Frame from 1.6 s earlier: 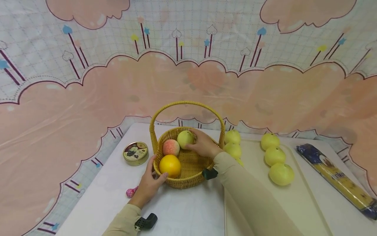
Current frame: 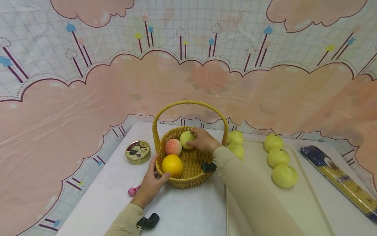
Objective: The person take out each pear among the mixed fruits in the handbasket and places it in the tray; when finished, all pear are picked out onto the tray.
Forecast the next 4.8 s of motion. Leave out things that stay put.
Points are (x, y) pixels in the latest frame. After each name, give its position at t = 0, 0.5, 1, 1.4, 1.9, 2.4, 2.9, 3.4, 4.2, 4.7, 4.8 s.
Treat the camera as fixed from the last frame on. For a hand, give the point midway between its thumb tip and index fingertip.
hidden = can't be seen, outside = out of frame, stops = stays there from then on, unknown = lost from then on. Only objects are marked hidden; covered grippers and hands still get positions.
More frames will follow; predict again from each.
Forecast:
yellow-green pear: (187, 140) (188, 140) (189, 143) (190, 147) (190, 150) (190, 148) (196, 150) (209, 155) (243, 163) (256, 163) (258, 163)
right hand: (184, 136) (183, 138) (182, 140) (182, 143) (183, 146) (184, 145) (190, 148) (204, 152) (238, 159) (251, 159) (253, 158)

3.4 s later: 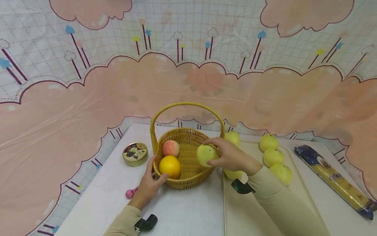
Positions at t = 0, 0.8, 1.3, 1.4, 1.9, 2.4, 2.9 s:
yellow-green pear: (207, 155) (240, 163) (252, 162) (254, 162) (257, 164) (256, 165) (253, 168)
right hand: (201, 153) (235, 159) (247, 158) (249, 158) (252, 159) (251, 161) (248, 164)

